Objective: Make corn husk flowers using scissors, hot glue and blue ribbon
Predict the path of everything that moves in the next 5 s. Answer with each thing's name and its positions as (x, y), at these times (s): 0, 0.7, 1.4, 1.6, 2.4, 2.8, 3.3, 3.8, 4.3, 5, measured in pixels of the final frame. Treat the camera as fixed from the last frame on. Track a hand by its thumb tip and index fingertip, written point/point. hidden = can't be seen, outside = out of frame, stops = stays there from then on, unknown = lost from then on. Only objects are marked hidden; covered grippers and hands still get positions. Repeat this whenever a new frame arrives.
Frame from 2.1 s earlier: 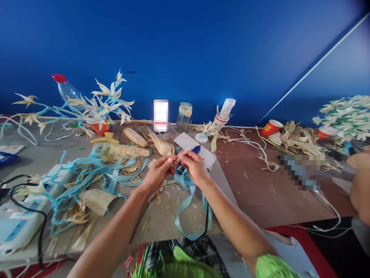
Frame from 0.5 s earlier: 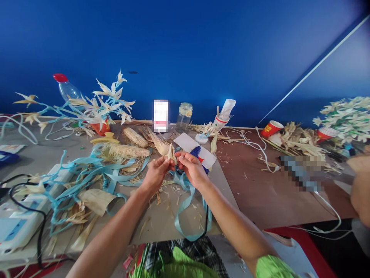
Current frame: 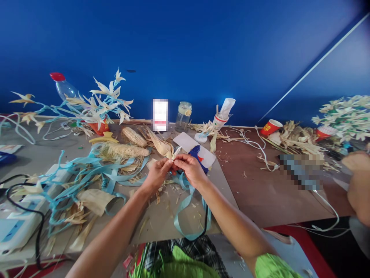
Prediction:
small narrow corn husk petal piece: (175, 155) (177, 154) (176, 154) (178, 156) (178, 159) (178, 159) (178, 159) (167, 152) (161, 145) (163, 147)
left hand: (175, 161)/(176, 169) (173, 160)/(174, 159) (175, 162)/(176, 164) (177, 163)/(176, 166) (179, 165)/(178, 166) (179, 166)/(178, 166) (179, 166)/(176, 166) (167, 158)/(165, 157) (161, 153)/(159, 153) (163, 154)/(162, 155)
right hand: (174, 161)/(174, 161) (177, 158)/(175, 158) (181, 156)/(179, 153) (179, 156)/(178, 156) (182, 155)/(184, 159) (182, 154)/(185, 159) (182, 154)/(185, 158) (187, 150)/(187, 155) (186, 154)/(182, 153) (184, 154)/(180, 153)

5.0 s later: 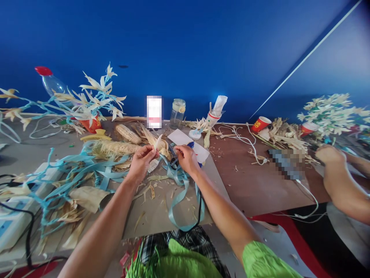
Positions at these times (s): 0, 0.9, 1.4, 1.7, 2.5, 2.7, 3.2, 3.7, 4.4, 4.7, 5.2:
small narrow corn husk petal piece: (157, 143) (148, 141) (144, 140) (147, 142) (147, 140) (145, 140) (148, 138) (156, 142) (164, 150) stops
tapered bundle of dried corn husks: (159, 144) (158, 144) (146, 130) (139, 114) (137, 125) stops
thin wooden stick: hidden hidden hidden hidden hidden hidden (174, 109) (180, 168) hidden hidden hidden
left hand: (157, 150)/(156, 151) (151, 147)/(152, 148) (145, 145)/(147, 146) (146, 146)/(148, 146) (146, 147)/(148, 147) (145, 146)/(147, 146) (146, 146)/(148, 147) (152, 149)/(153, 149) (158, 154)/(161, 155) (159, 154)/(162, 156) (160, 156)/(164, 156)
right hand: (178, 151)/(174, 150) (169, 152)/(169, 146) (149, 138)/(154, 129) (139, 122)/(144, 117) (154, 147)/(155, 148) (155, 144)/(155, 145) (172, 99)/(172, 98) (163, 148)/(158, 151) (163, 150)/(166, 162) (163, 150)/(165, 162) (166, 147)/(170, 161)

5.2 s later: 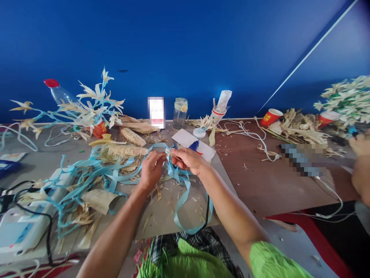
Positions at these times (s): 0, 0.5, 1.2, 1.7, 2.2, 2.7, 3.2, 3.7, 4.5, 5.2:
small narrow corn husk petal piece: (168, 153) (167, 151) (166, 154) (166, 153) (164, 153) (155, 148) (156, 147) (165, 153) (167, 151) (145, 142)
thin wooden stick: hidden (193, 165) hidden hidden hidden (189, 172) (184, 172) hidden hidden (182, 167)
left hand: (164, 157)/(167, 158) (161, 157)/(165, 157) (161, 156)/(164, 155) (162, 155)/(166, 156) (162, 154)/(163, 149) (155, 151)/(156, 151) (158, 151)/(157, 154) (164, 155)/(165, 159) (167, 157)/(168, 158) (149, 147)/(149, 150)
right hand: (169, 149)/(173, 162) (178, 146)/(183, 160) (170, 146)/(168, 159) (167, 151)/(172, 162) (167, 152)/(170, 163) (170, 147)/(175, 157) (168, 152)/(168, 146) (165, 156)/(162, 154) (168, 153)/(170, 153) (185, 140)/(184, 141)

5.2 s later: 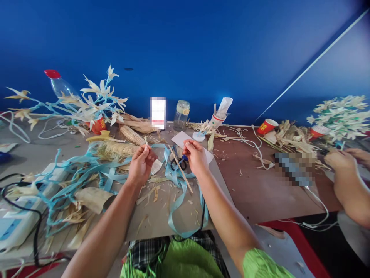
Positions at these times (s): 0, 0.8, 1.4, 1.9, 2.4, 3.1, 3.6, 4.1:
small narrow corn husk petal piece: (146, 142) (151, 145) stops
thin wooden stick: (181, 170) (181, 170) (181, 170) (178, 159) (179, 159) (179, 160) (179, 165) (180, 163)
broad pale corn husk sheet: hidden hidden hidden (165, 145) (160, 147) (153, 148) stops
left hand: (150, 147)/(149, 150) (155, 151)/(151, 151) (152, 148)/(152, 155) (153, 150)/(153, 154) (153, 149)/(153, 155) (155, 150)/(156, 151) (158, 153)/(156, 152) (154, 149)/(153, 155)
right hand: (186, 143)/(185, 143) (180, 147)/(176, 148) (177, 148)/(177, 146) (178, 136)/(177, 138) unknown

